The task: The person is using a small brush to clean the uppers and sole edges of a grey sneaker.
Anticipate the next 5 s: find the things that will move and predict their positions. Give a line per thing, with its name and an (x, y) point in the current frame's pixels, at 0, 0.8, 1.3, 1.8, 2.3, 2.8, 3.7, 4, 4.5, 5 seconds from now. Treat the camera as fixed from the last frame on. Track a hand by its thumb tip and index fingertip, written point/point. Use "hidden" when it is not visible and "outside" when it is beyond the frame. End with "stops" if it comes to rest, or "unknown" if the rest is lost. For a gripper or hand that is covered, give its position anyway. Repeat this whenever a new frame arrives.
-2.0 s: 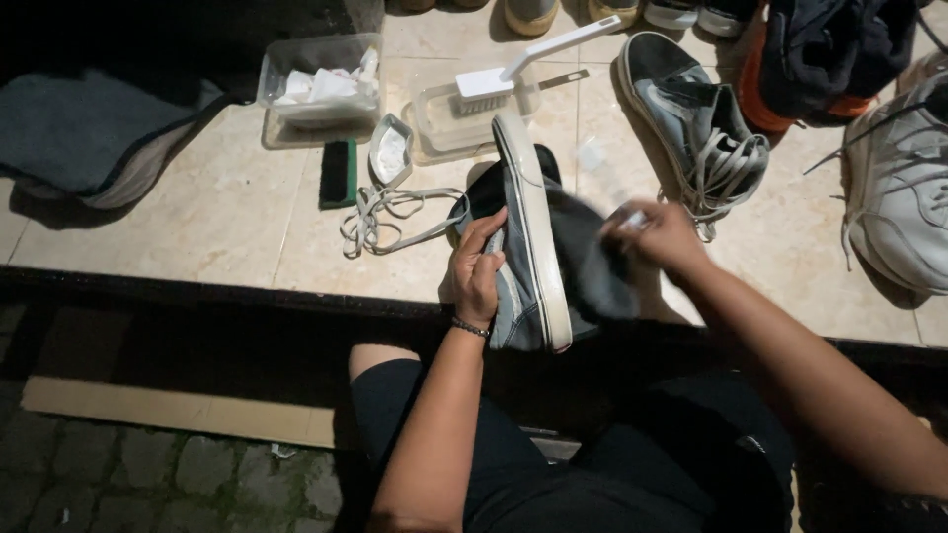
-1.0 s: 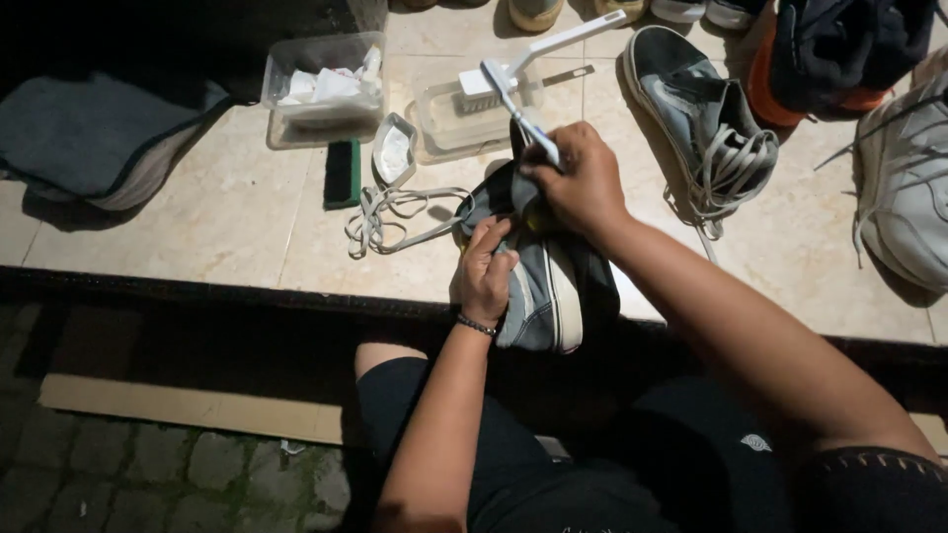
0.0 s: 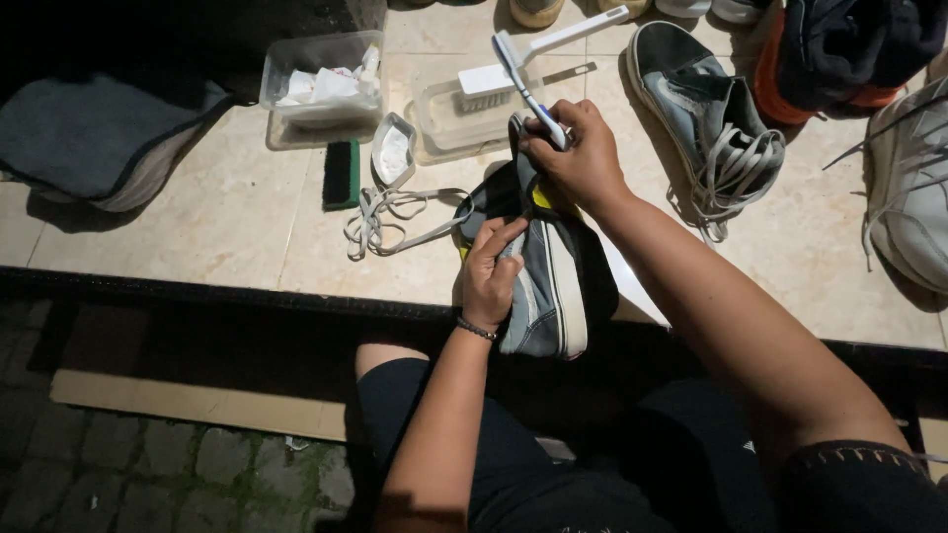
white and blue toothbrush: (532, 101) (556, 124) (566, 142) (562, 165) (561, 194) (569, 233) (618, 287) (710, 214) (605, 346) (611, 302)
grey and yellow cloth: (578, 237) (583, 245) (585, 252) (579, 257) (573, 262) (574, 265) (590, 269) (601, 252) stops
right hand: (523, 142)/(536, 133) (547, 165)/(559, 156) (551, 181)/(561, 172) (548, 203)/(558, 196) (549, 230)/(561, 224) (550, 271)/(562, 258) (601, 329)/(607, 310) (682, 247)/(687, 235) (631, 360)/(614, 348) (636, 316)/(620, 305)

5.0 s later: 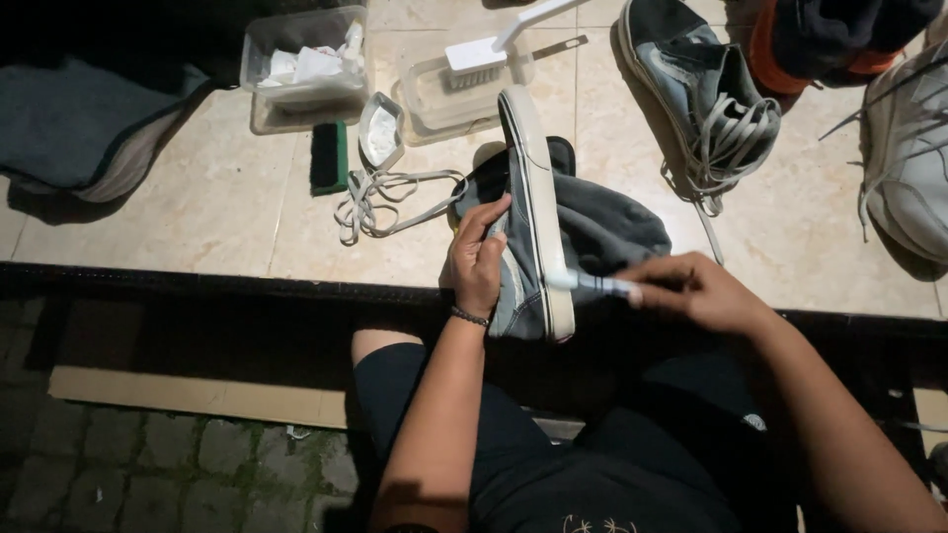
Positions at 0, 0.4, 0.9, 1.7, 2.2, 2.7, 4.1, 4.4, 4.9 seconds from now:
grey sneaker with white sole edge, unlaced: (532, 225) (533, 224) (534, 223) (548, 222) (542, 231) (564, 249) (551, 222) stops
white and blue toothbrush: (604, 286) (607, 290) (606, 279) (613, 252) (645, 256) (633, 247) (588, 202) (595, 132) (595, 139)
left hand: (499, 231)/(505, 200) (499, 230)/(506, 199) (501, 230)/(507, 199) (523, 230)/(508, 197) (500, 240)/(504, 233) (530, 257)/(533, 238) (562, 262)/(521, 191) (560, 264)/(538, 193) (552, 262)/(535, 190)
right hand: (630, 299)/(614, 289) (633, 302)/(616, 288) (627, 290)/(611, 274) (626, 281)/(619, 264) (610, 289)/(607, 270) (613, 289)/(611, 251) (600, 222)/(585, 197) (613, 154)/(596, 124) (613, 166)/(597, 138)

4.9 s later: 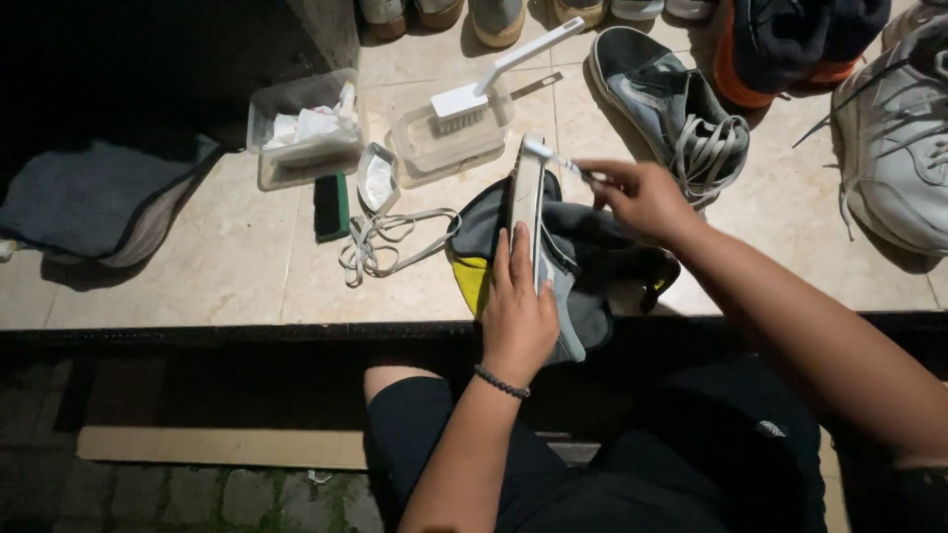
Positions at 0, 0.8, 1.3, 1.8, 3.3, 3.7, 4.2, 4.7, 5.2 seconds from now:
white and blue toothbrush: (573, 167) (569, 146) (568, 163) (562, 203) (562, 164) (571, 169) (572, 155) (568, 142) (566, 145)
right hand: (594, 190)/(576, 166) (581, 164)/(566, 143) (590, 186)/(577, 164) (585, 225)/(563, 200) (585, 183)/(567, 165) (592, 185)/(573, 166) (580, 163)/(569, 151) (587, 151)/(574, 137) (588, 149)/(571, 140)

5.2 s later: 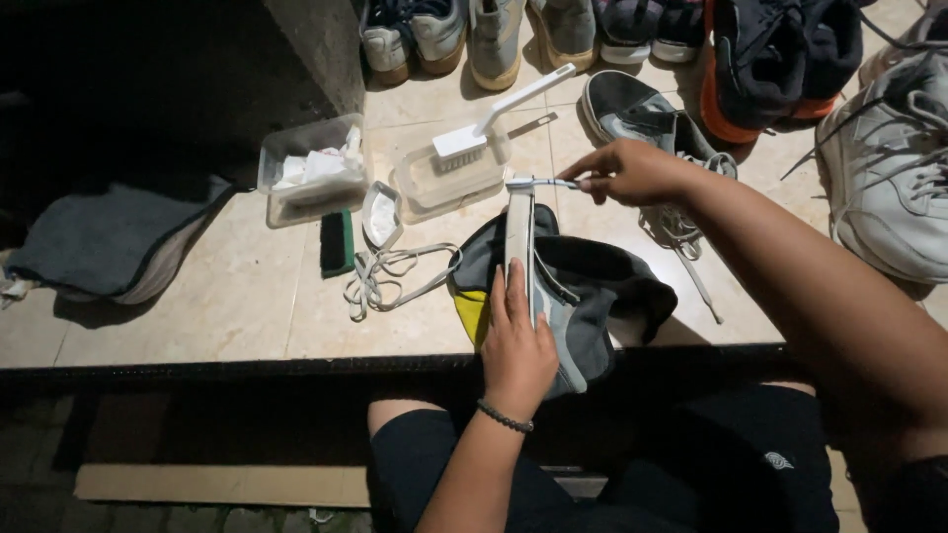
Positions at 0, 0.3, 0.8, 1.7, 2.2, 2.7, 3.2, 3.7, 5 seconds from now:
white and blue toothbrush: (560, 182) (557, 171) (560, 167) (554, 230) (553, 209) (554, 182) (561, 175) (558, 176) (555, 182)
right hand: (581, 186)/(565, 177) (570, 178)/(556, 168) (578, 173)/(565, 164) (587, 231)/(560, 219) (579, 213)/(559, 199) (574, 191)/(557, 176) (579, 188)/(565, 175) (576, 185)/(565, 172) (572, 191)/(558, 181)

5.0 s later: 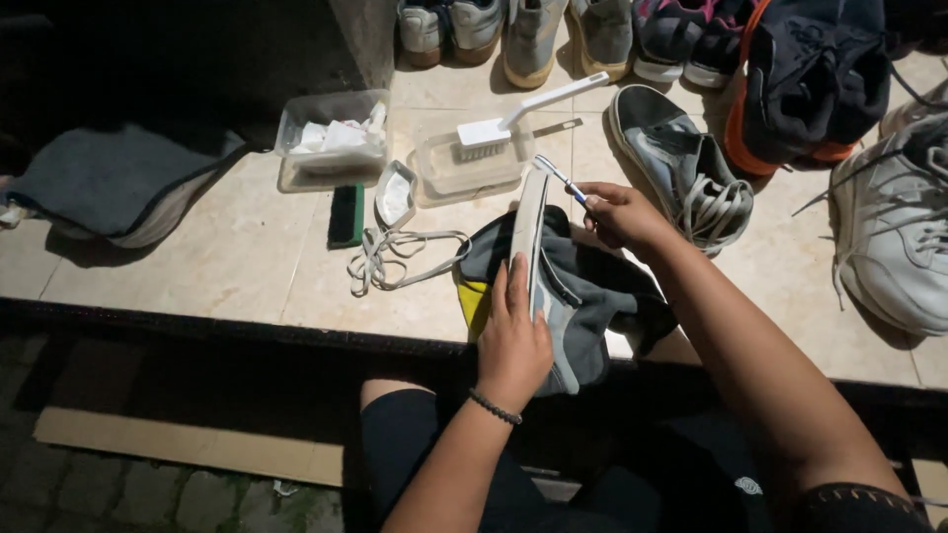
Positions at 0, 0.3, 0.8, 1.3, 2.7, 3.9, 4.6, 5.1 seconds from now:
white and blue toothbrush: (572, 188) (569, 186) (575, 213) (558, 260) (570, 243) (566, 245) (573, 241) (576, 232)
left hand: (536, 315)/(520, 252) (536, 315)/(520, 253) (547, 318)/(513, 258) (538, 325)/(503, 269) stops
right hand: (588, 199)/(574, 188) (586, 195)/(574, 184) (591, 247)/(584, 194) (591, 286)/(573, 260) (596, 274)/(585, 243) (591, 272)/(579, 240) (593, 282)/(580, 245) (601, 264)/(584, 229)

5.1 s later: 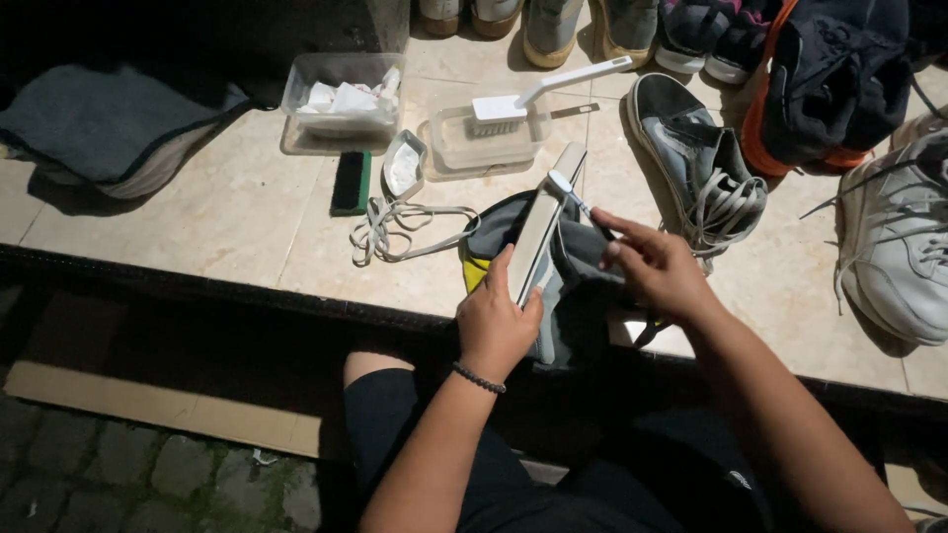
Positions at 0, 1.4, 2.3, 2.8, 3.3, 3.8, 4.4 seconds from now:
white and blue toothbrush: (588, 215) (555, 276) (591, 202) (587, 203) (571, 229) (566, 248) (581, 228)
left hand: (534, 294)/(509, 246) (534, 297)/(484, 233) stops
right hand: (611, 249)/(597, 212) (589, 306)/(561, 273) (625, 234)/(601, 200) (622, 235)/(600, 202) (606, 259)/(586, 237) (598, 271)/(575, 251) (616, 251)/(597, 227)

